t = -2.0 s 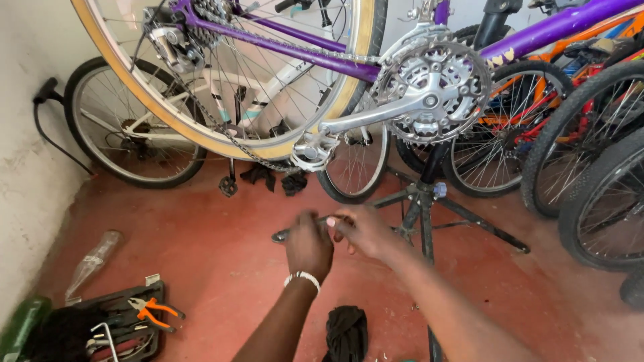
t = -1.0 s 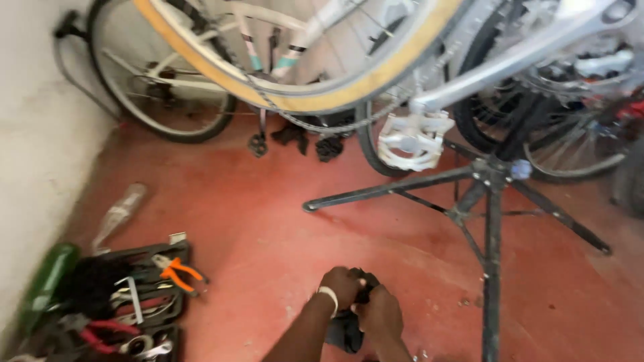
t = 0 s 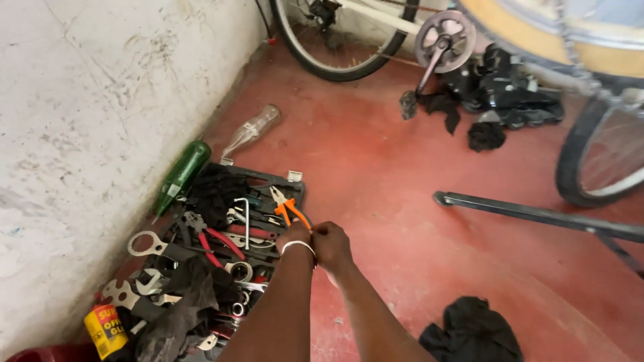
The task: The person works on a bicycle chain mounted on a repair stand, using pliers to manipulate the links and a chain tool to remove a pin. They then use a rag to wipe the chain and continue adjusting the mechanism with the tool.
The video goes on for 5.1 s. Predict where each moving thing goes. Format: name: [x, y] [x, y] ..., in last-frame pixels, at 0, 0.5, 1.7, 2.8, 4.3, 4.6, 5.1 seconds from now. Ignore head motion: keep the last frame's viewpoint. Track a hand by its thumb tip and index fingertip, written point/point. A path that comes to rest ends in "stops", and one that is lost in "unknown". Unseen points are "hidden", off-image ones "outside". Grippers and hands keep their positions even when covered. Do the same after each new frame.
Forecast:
orange-handled pliers: [288, 208] [322, 196] outside outside outside outside outside
bicycle chain: [604, 96] [604, 96] [575, 146] [557, 118] [567, 126] stops
left hand: [292, 220]/[301, 237] [348, 237]/[356, 232] outside outside outside outside outside
right hand: [311, 236]/[308, 233] [323, 202]/[333, 212] outside outside/[605, 230] [613, 229]/[636, 199] [639, 225]/outside [643, 229]/outside

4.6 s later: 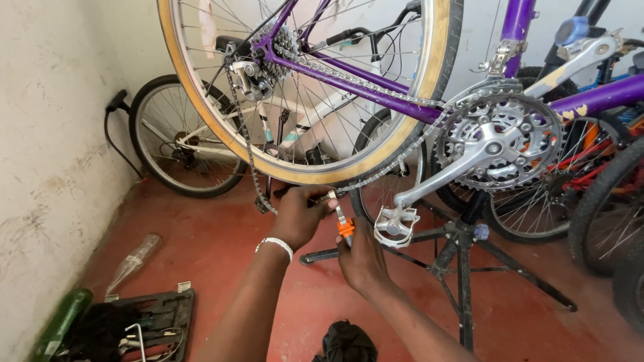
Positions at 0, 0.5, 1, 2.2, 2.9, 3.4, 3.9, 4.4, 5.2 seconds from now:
left hand: [336, 205]/[333, 191] [321, 203]/[330, 195] [335, 201]/[334, 196] [323, 202]/[325, 196] [325, 207]/[332, 205] [332, 205]/[331, 199] [331, 206]/[333, 199] [330, 199]/[333, 194] [327, 206]/[329, 202]
right hand: [340, 238]/[348, 227] [337, 240]/[344, 236] [343, 244]/[350, 231] [358, 251]/[356, 221] [362, 248]/[358, 217] [346, 241]/[357, 229] [348, 237]/[357, 230] [343, 241]/[352, 243] [341, 245]/[348, 238]

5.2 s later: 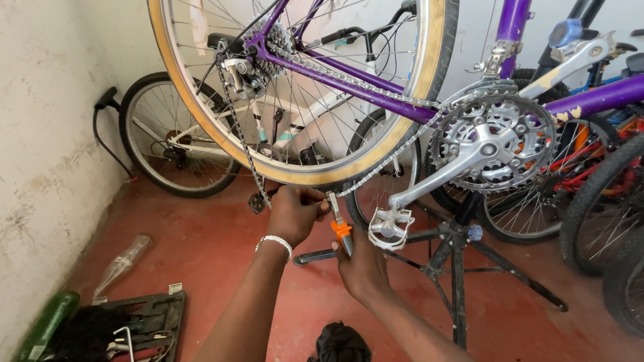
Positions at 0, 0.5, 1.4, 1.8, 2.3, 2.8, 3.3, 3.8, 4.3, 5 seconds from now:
orange-handled pliers: [342, 229] [343, 228] [345, 217] [338, 217] [348, 207] [334, 243] [350, 192] [354, 192] [358, 196] [341, 251]
bicycle chain: [337, 194] [337, 193] [337, 189] [330, 185] [342, 182] [311, 182] [316, 190] [322, 193] [330, 191] [316, 188]
left hand: [323, 208]/[324, 203] [323, 206]/[324, 202] [362, 225]/[346, 229] [364, 221]/[356, 217] [374, 201]/[357, 197] [300, 177]/[308, 181] [309, 177]/[311, 199] [322, 198]/[324, 196] [326, 200]/[330, 193] [303, 200]/[307, 191]
right hand: [337, 247]/[344, 239] [341, 255]/[347, 234] [343, 247]/[343, 239] [329, 240]/[335, 230] [324, 224]/[339, 213] [324, 260]/[326, 254] [328, 187]/[336, 191] [330, 183]/[339, 190] [338, 184]/[344, 193] [333, 260]/[335, 254]

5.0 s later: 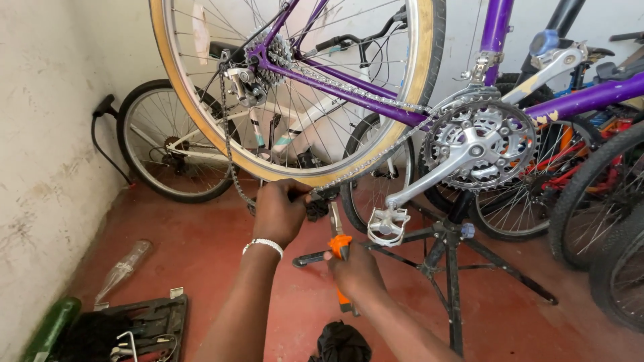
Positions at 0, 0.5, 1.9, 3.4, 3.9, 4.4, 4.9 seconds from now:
orange-handled pliers: [340, 249] [334, 230] [330, 203] [323, 229] [324, 230] [326, 219] [326, 220]
bicycle chain: [316, 189] [327, 191] [319, 170] [305, 183] [307, 182] [314, 188] [313, 187]
left hand: [304, 200]/[308, 192] [313, 203]/[315, 196] [338, 196]/[344, 204] [295, 181]/[303, 182] [296, 178]/[304, 183] [306, 188]/[302, 195] [303, 187]/[303, 189]
right hand: [333, 258]/[334, 252] [326, 241]/[340, 239] [325, 239]/[335, 233] [319, 251]/[322, 247] [318, 250]/[321, 246] [320, 242]/[329, 235] [319, 245]/[330, 236]

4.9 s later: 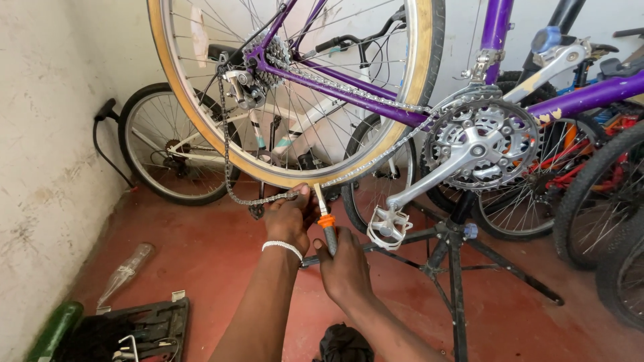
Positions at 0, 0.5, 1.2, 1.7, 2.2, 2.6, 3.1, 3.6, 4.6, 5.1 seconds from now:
orange-handled pliers: [327, 221] [328, 221] [333, 218] [340, 216] [335, 236] [319, 257] [344, 352] stops
bicycle chain: [314, 188] [313, 188] [313, 188] [314, 188] [313, 197] [309, 197] [307, 191] [318, 181] [329, 178] [328, 177]
left hand: [303, 188]/[304, 190] [305, 190]/[303, 189] [343, 220]/[354, 229] [353, 218]/[358, 231] [300, 188]/[313, 189] [301, 191]/[304, 205] [305, 178]/[299, 198] [314, 170]/[314, 183] [328, 175]/[325, 184] [323, 171]/[325, 177]
right hand: [320, 246]/[331, 237] [324, 244]/[333, 247] [336, 246]/[334, 245] [330, 246]/[323, 236] [324, 257]/[326, 255] [315, 273]/[321, 270] [316, 236]/[307, 231] [328, 191]/[334, 177] [342, 184]/[344, 177] [340, 183]/[341, 176]

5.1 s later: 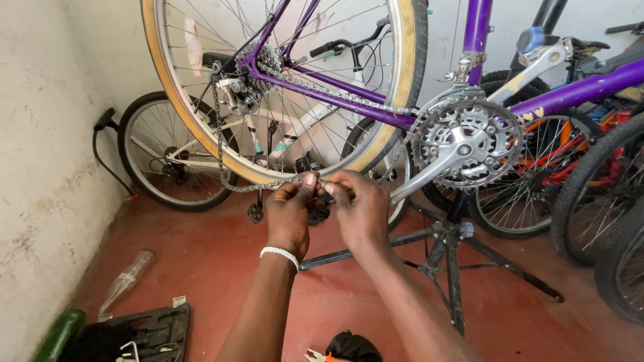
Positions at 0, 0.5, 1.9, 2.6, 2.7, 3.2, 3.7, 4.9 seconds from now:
bicycle chain: [320, 181] [320, 184] hidden hidden hidden [313, 194] [291, 196] [287, 204]
dark metal chain tool: hidden hidden outside outside outside [334, 271] [299, 217] [289, 223]
left hand: [312, 175]/[315, 181] [313, 179]/[314, 187] [370, 348]/outside outside outside [325, 261]/[329, 258] [290, 202]/[294, 203] [282, 207]/[285, 206]
right hand: [328, 186]/[329, 179] [330, 192]/[325, 181] outside/[392, 361] outside outside [333, 274]/[332, 265] [294, 211]/[303, 202] [296, 208]/[291, 201]

